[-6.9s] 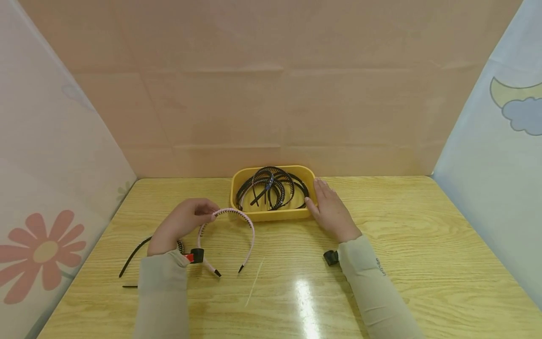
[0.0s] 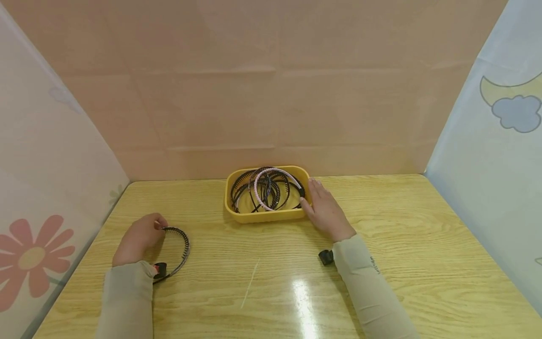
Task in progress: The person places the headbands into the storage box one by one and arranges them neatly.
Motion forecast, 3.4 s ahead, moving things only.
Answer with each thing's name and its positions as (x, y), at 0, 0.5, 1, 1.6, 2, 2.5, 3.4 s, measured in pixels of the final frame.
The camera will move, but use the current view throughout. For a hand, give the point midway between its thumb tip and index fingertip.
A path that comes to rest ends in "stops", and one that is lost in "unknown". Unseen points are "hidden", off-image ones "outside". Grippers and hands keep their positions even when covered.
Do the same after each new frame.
black toothed headband: (163, 253) (179, 239) (196, 226) (214, 210) (222, 199) (227, 186) hidden
left hand: (163, 232) (168, 221) (179, 215) (192, 205) (198, 199) (205, 186) unknown

